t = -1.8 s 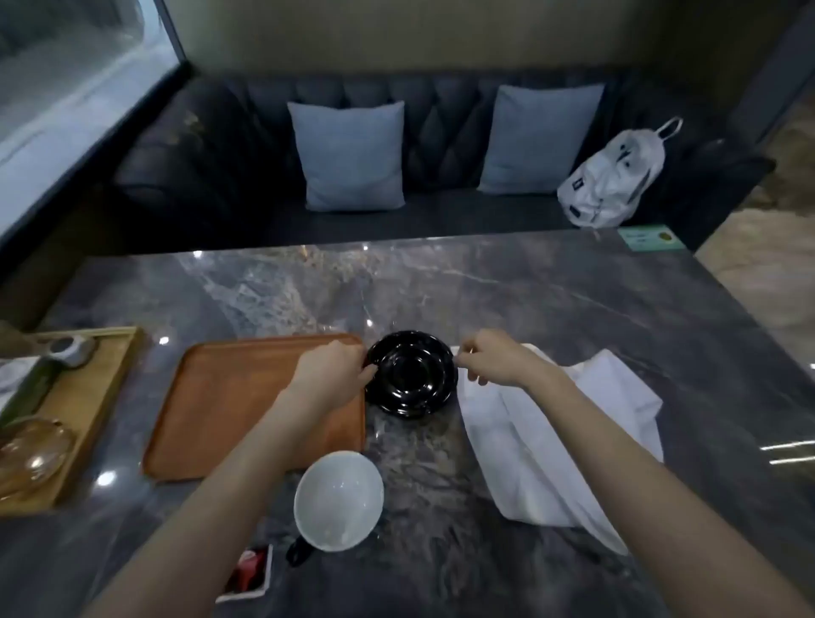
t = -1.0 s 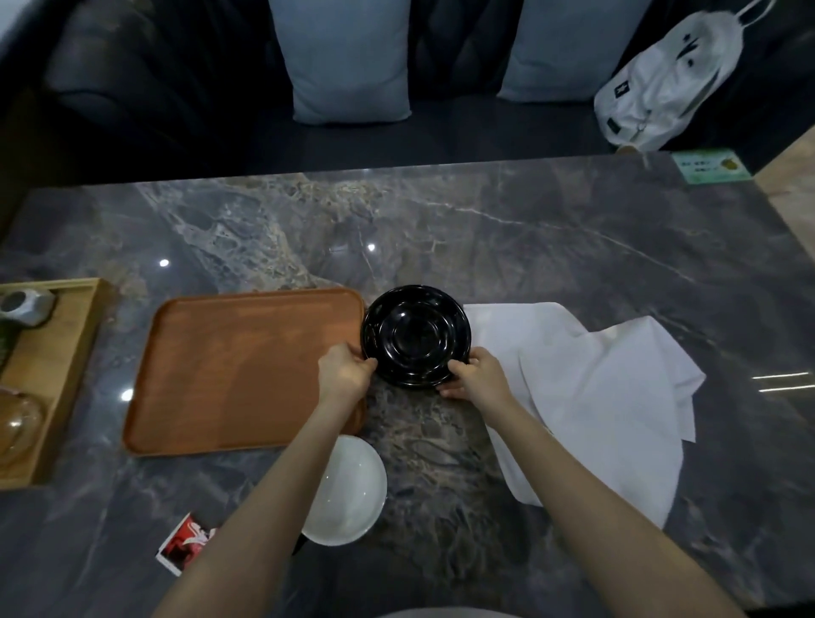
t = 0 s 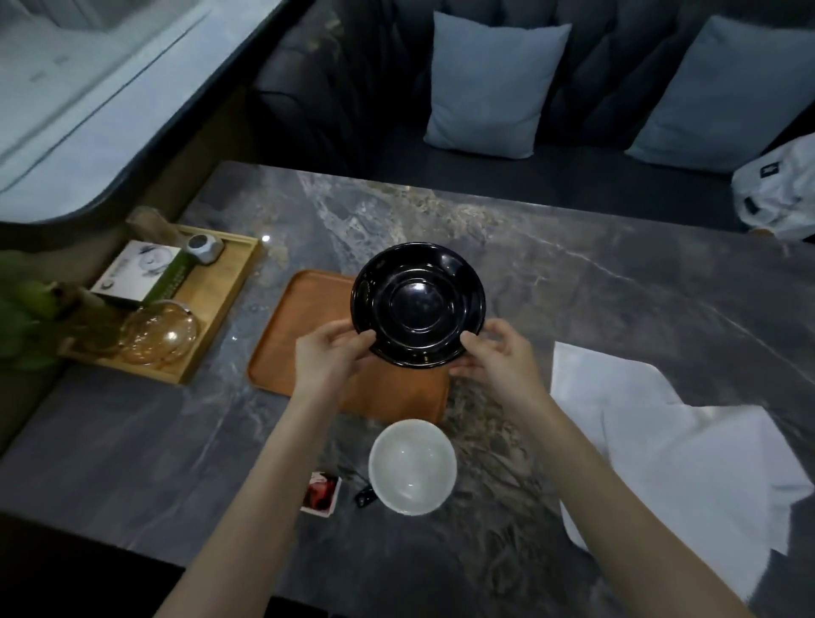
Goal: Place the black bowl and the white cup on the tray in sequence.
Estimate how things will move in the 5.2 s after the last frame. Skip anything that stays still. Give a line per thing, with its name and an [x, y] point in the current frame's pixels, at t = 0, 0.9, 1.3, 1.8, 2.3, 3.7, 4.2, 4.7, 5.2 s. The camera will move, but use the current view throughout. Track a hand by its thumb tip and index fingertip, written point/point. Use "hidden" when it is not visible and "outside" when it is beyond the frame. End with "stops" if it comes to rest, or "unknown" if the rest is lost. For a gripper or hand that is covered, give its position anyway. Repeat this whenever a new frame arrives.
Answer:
glossy black saucer bowl: [418, 305] [311, 320] [309, 318] [305, 319] [270, 321] stops
cup with white interior and black handle: [411, 469] [411, 469] [411, 469] [411, 469] [411, 469] [314, 315] [310, 309] stops
left hand: [374, 333]/[366, 324] [279, 345]/[276, 340] [278, 340]/[276, 335] [277, 339]/[268, 337] [341, 417]/[343, 404] [275, 343]/[276, 333] [274, 326]/[276, 317] [276, 328]/[278, 320] [271, 330]/[269, 313]
right hand: [462, 333]/[463, 328] [346, 351]/[357, 347] [345, 348]/[353, 347] [348, 353]/[359, 355] [448, 414]/[448, 404] [352, 303]/[356, 292] [345, 305]/[344, 299] [342, 300]/[343, 294] [357, 337]/[356, 339]

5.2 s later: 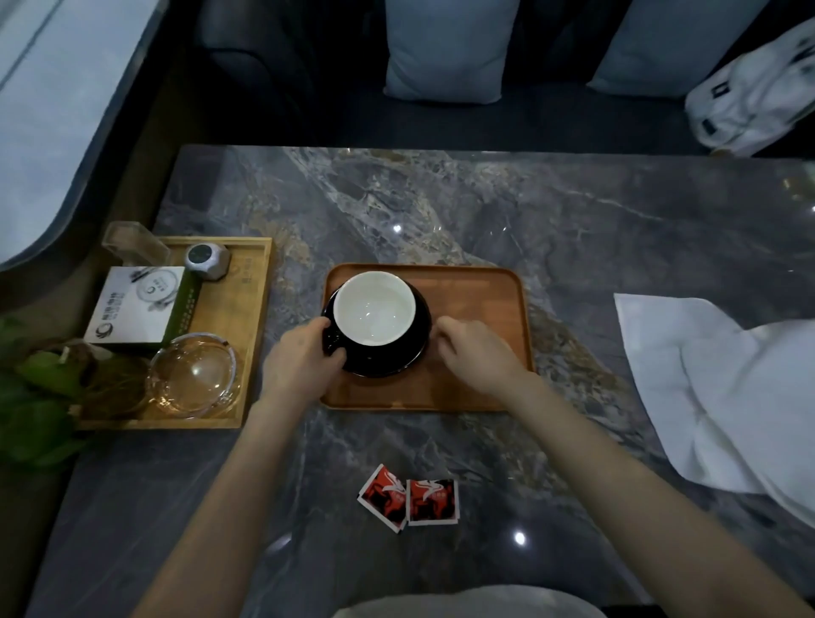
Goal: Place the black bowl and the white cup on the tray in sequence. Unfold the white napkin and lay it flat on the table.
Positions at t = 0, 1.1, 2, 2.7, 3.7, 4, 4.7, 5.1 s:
white cloth napkin: [726, 389] [688, 374] [663, 372] [663, 339] [802, 406] [639, 388] [618, 393] [590, 387]
left hand: [341, 344]/[329, 325] [710, 448]/[684, 396] [711, 357]/[706, 317] [671, 286]/[669, 292] outside [618, 290]/[621, 314] [579, 270]/[569, 264] [701, 356]/[674, 338]
right hand: [443, 333]/[436, 334] [711, 417]/[721, 382] [751, 362]/[740, 361] outside outside [798, 298]/[789, 280] [743, 287]/[730, 284] [734, 286]/[722, 282]

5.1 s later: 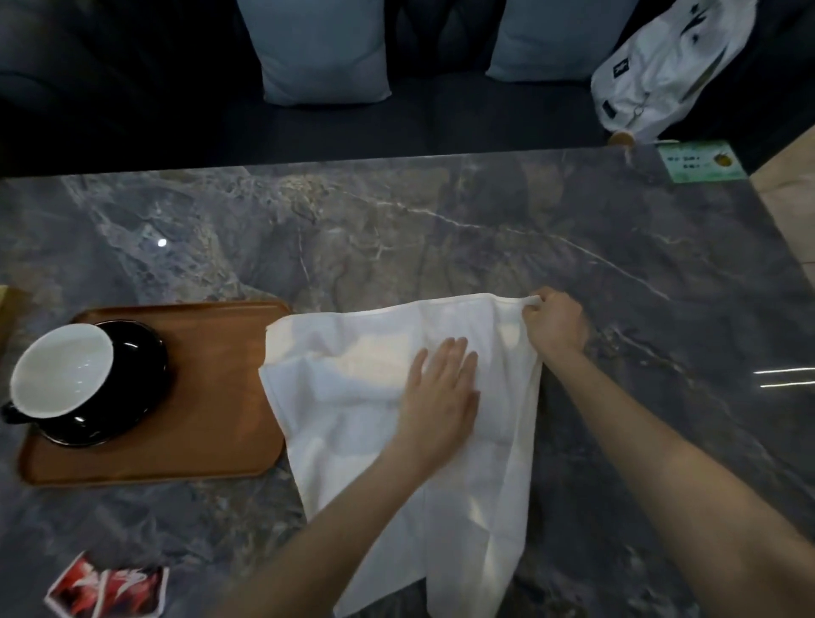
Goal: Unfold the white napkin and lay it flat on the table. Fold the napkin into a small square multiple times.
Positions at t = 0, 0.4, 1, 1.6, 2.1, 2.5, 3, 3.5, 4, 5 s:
white cloth napkin: [395, 427] [412, 419] [418, 413] [429, 396] [448, 407] [457, 414] [457, 414] [457, 414] [457, 414] [462, 419]
left hand: [472, 396]/[465, 371] [506, 405]/[479, 359] [499, 395]/[481, 352] [473, 473]/[442, 424] [459, 502]/[448, 450] [491, 510]/[476, 457] [465, 504]/[455, 450] [392, 480]/[375, 449] [406, 430]/[385, 398] [415, 300]/[421, 279]
right hand: [539, 304]/[536, 298] [544, 349]/[546, 348] [564, 331]/[567, 309] [510, 432]/[541, 399] [551, 431]/[570, 381] [502, 474]/[524, 428] [487, 479]/[497, 425] [457, 454]/[464, 419] [434, 416]/[443, 382] [487, 290]/[482, 269]

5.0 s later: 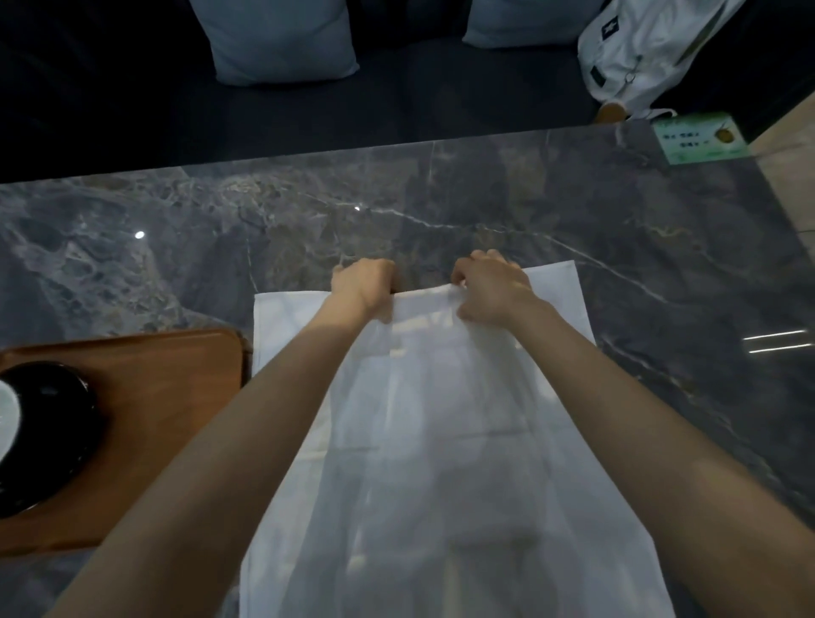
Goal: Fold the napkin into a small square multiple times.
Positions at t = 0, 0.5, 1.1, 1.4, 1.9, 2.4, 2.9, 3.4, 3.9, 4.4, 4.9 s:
white cloth napkin: [439, 446] [439, 471] [447, 547] [441, 560] [446, 562] [449, 572] [450, 580] [450, 582] [436, 587] [442, 598] [441, 589]
left hand: [382, 316]/[388, 291] [375, 322]/[381, 315] [336, 479]/[355, 473] [344, 574]/[366, 562] outside outside outside outside outside/[506, 572] outside/[510, 575] outside/[515, 586]
right hand: [462, 302]/[456, 277] [471, 305]/[461, 293] [541, 468]/[522, 465] [554, 556]/[536, 560] outside outside outside outside outside/[644, 614] outside/[675, 607] outside/[667, 602]

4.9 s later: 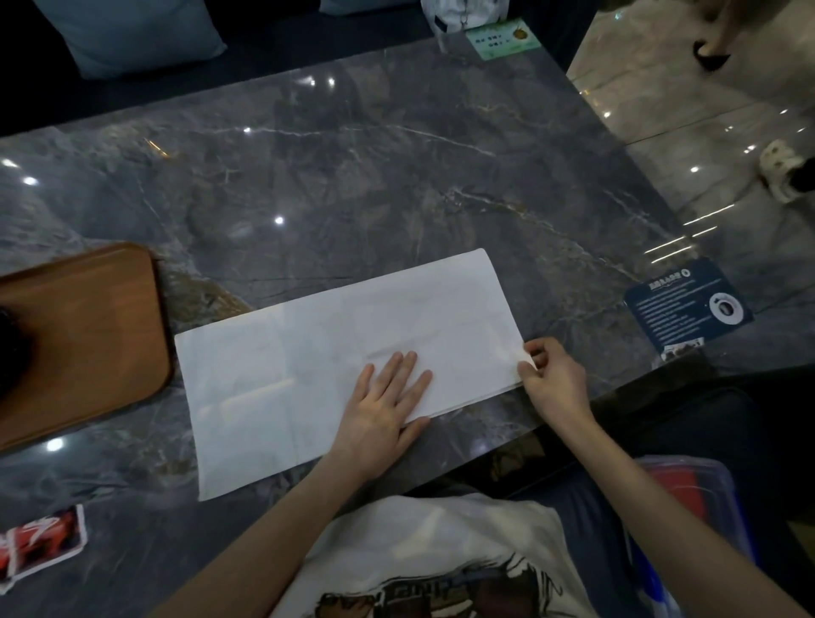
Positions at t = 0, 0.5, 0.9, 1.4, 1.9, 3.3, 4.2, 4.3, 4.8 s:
left hand: [423, 415]/[420, 374] [394, 358]/[387, 329] [378, 323]/[363, 285] [381, 326]/[364, 288] [435, 356]/[426, 313] [304, 357]/[288, 320] [248, 373]/[222, 345] [271, 385]/[253, 357] [437, 344]/[432, 300]
right hand: [523, 360]/[527, 349] [458, 333]/[451, 320] [379, 309]/[380, 275] [401, 317]/[413, 279] [436, 341]/[446, 304] [341, 371]/[343, 333] [339, 372]/[341, 334] [339, 363]/[337, 330] [481, 270]/[474, 257]

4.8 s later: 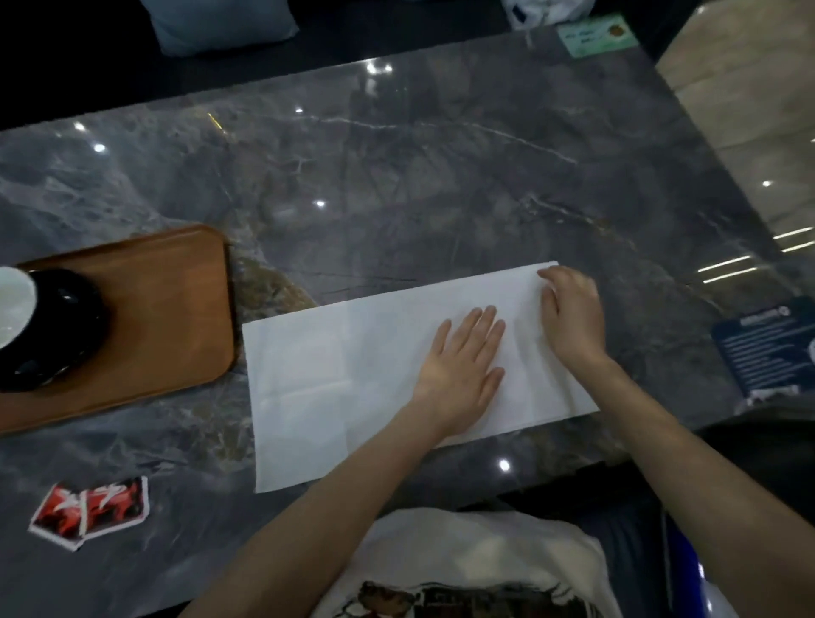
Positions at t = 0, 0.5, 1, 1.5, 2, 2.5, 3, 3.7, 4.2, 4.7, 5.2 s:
white cloth napkin: [418, 370] [416, 371] [428, 367] [386, 376] [338, 384] [322, 394] [319, 394] [330, 384] stops
left hand: [502, 361]/[500, 314] [535, 380]/[537, 334] [572, 320]/[520, 278] [434, 310]/[429, 289] [313, 406]/[297, 375] [264, 451]/[280, 461] [246, 460]/[256, 466] [311, 381]/[297, 346] [311, 366]/[295, 334] [309, 366]/[294, 330] [358, 411]/[350, 369]
right hand: [553, 287]/[545, 271] [548, 283]/[549, 264] [535, 261]/[531, 255] [422, 247]/[406, 243] [276, 282]/[280, 292] [246, 318]/[260, 321] [237, 322]/[249, 322] [279, 346]/[274, 325] [374, 327]/[391, 285] [339, 399]/[356, 342] [368, 397]/[390, 339]

